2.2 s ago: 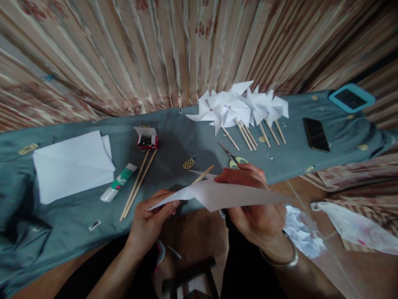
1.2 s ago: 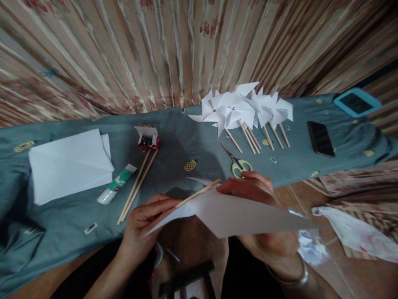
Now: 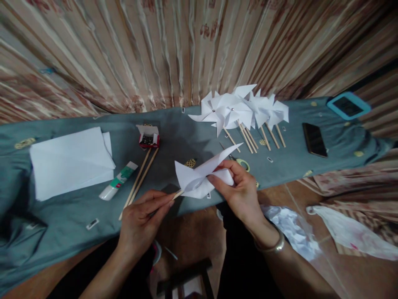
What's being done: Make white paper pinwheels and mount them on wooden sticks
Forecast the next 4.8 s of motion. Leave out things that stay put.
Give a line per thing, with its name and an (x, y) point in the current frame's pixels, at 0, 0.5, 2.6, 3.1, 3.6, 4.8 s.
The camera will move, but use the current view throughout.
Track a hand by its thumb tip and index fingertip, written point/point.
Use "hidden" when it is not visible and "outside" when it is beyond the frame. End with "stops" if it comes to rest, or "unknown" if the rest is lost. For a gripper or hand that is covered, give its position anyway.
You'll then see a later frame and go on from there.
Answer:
white paper pinwheel: (202, 176) (198, 178) (186, 233) (186, 233) (190, 225) (179, 192)
wooden stick: (176, 195) (170, 195) (120, 221) (120, 223) (130, 220) (146, 210)
left hand: (172, 200)/(179, 197) (168, 199)/(175, 195) (153, 219)/(174, 209) (154, 222)/(175, 211) (166, 216)/(172, 210) (181, 196)/(171, 200)
right hand: (208, 176)/(213, 168) (204, 178)/(204, 175) unknown

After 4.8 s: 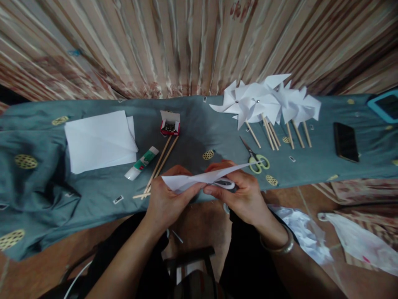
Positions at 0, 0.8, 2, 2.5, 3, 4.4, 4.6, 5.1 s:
white paper pinwheel: (202, 179) (214, 204) (216, 224) (214, 230) (210, 220) (196, 148) (191, 141) (184, 134)
wooden stick: (171, 191) (165, 192) (165, 203) (165, 210) (168, 207) (179, 183) (178, 186) (182, 182)
left hand: (204, 182)/(193, 186) (204, 198)/(205, 189) unknown
right hand: (204, 188)/(204, 180) (216, 195)/(207, 186) (219, 204)/(213, 207) (220, 210)/(214, 217) (219, 206)/(213, 210) (235, 168)/(240, 142) (238, 159)/(235, 144) (181, 199)/(182, 192)

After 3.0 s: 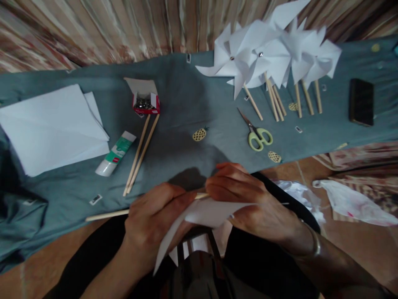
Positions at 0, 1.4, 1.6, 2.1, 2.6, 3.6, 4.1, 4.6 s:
white paper pinwheel: (202, 215) (173, 127) (161, 117) (149, 107) (172, 98) (181, 97) (184, 96) (187, 97)
wooden stick: (148, 208) (155, 178) (151, 184) (159, 177) (174, 163) (187, 159) (188, 157) (191, 168)
left hand: (187, 255)/(193, 232) (177, 158)/(161, 137) (170, 148)/(157, 134) (162, 141)/(155, 134) (185, 158)/(178, 142) (192, 160)/(189, 156) (193, 161)/(190, 155) (196, 162)/(194, 160)
right hand: (212, 200)/(206, 203) (230, 151)/(235, 113) (233, 137)/(229, 116) (163, 196)/(167, 185) (174, 180)/(171, 180) (215, 130)/(218, 120) (207, 137)/(210, 128) (199, 145)/(202, 136)

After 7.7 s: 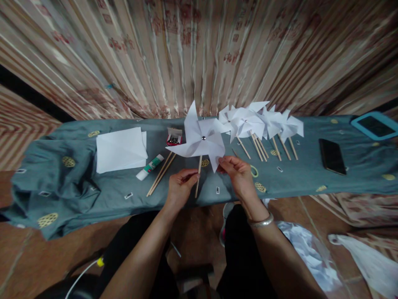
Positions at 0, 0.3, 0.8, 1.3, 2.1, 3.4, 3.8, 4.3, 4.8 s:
wooden stick: (199, 173) (199, 173) (200, 178) (200, 181) (196, 178) (197, 176) (198, 180) stops
right hand: (217, 158)/(218, 166) (210, 162)/(211, 171) (200, 167)/(204, 174) (230, 149)/(233, 143) (219, 157)/(222, 152) (204, 166)/(207, 166) (199, 168)/(201, 166) (236, 149)/(239, 146) (228, 153)/(231, 149)

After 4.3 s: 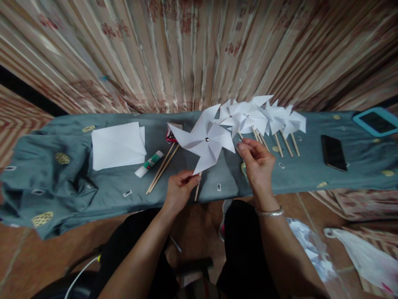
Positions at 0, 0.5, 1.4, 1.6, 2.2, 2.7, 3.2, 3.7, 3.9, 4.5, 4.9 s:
white paper pinwheel: (207, 140) (207, 140) (202, 137) (201, 136) (200, 135) (204, 137) (192, 126) (210, 113) (217, 108) (234, 105) (235, 111)
wooden stick: (200, 179) (199, 178) (198, 172) (198, 171) (198, 170) (201, 175) (203, 166) (215, 155) (222, 151) (238, 140) (240, 142)
left hand: (202, 178)/(202, 176) (202, 178)/(202, 175) (200, 175)/(199, 172) (201, 175)/(199, 172) (201, 174)/(199, 171) (202, 175)/(202, 172) (206, 163)/(202, 160) (209, 163)/(208, 160) (210, 164)/(209, 161) (211, 168)/(210, 165) (212, 170)/(211, 166)
right hand: (239, 145)/(242, 142) (231, 149)/(234, 145) (220, 156)/(223, 152) (218, 157)/(222, 153) (211, 162)/(214, 157) (202, 167)/(205, 162) (201, 178)/(203, 179) (214, 166)/(214, 169) (221, 163)/(221, 167) (239, 150)/(238, 152) (240, 150)/(240, 152)

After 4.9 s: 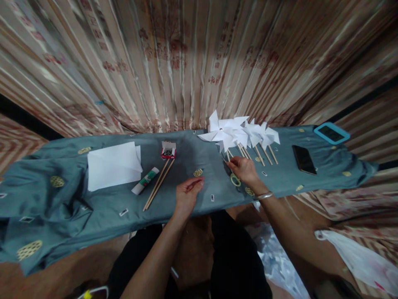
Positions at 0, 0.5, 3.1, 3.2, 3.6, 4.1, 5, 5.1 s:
white paper pinwheel: (221, 130) (265, 123) hidden hidden hidden hidden hidden hidden
wooden stick: (228, 155) (265, 152) hidden hidden hidden hidden hidden hidden
white paper sheet: (114, 165) (114, 165) (114, 165) (114, 168) (112, 166) (112, 171) (187, 191) (190, 192)
left hand: (205, 182)/(204, 179) (206, 183)/(205, 181) (217, 226)/(220, 218) (218, 227)/(220, 216) (214, 229)/(219, 221) unknown
right hand: (229, 163)/(229, 164) (263, 158)/(264, 159) (116, 188)/(113, 177) (114, 190)/(113, 179) (112, 185)/(114, 185) (107, 187)/(117, 188) (201, 209)/(193, 208) (205, 211)/(196, 210)

